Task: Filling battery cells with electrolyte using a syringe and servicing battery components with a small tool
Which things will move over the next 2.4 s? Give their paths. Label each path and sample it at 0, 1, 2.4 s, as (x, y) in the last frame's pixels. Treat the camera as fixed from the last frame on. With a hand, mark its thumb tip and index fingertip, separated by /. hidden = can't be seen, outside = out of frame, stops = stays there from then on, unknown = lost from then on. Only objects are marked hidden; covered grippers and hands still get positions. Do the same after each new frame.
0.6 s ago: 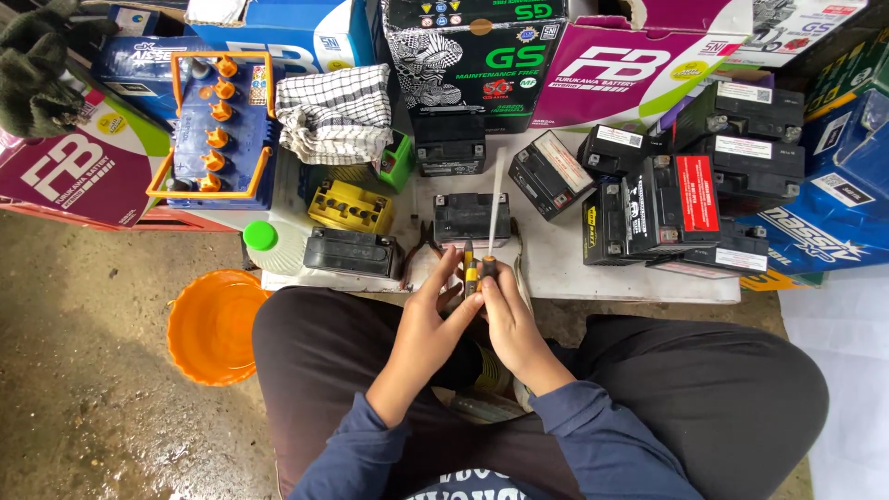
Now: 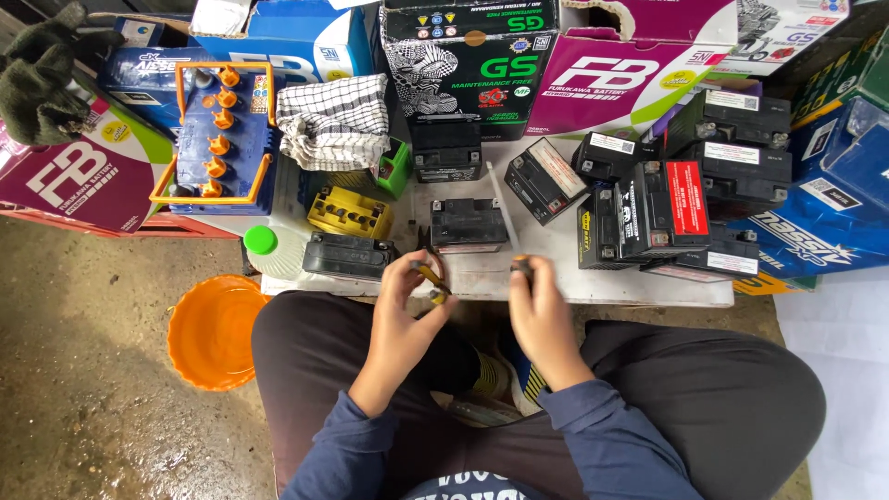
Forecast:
long screwdriver with black and orange handle: (510, 231) (530, 266) (533, 257)
left hand: (456, 302)/(424, 252) (445, 283)/(417, 265) (453, 288)/(406, 266)
right hand: (513, 271)/(517, 263) (518, 294)/(531, 299) (514, 282)/(518, 283)

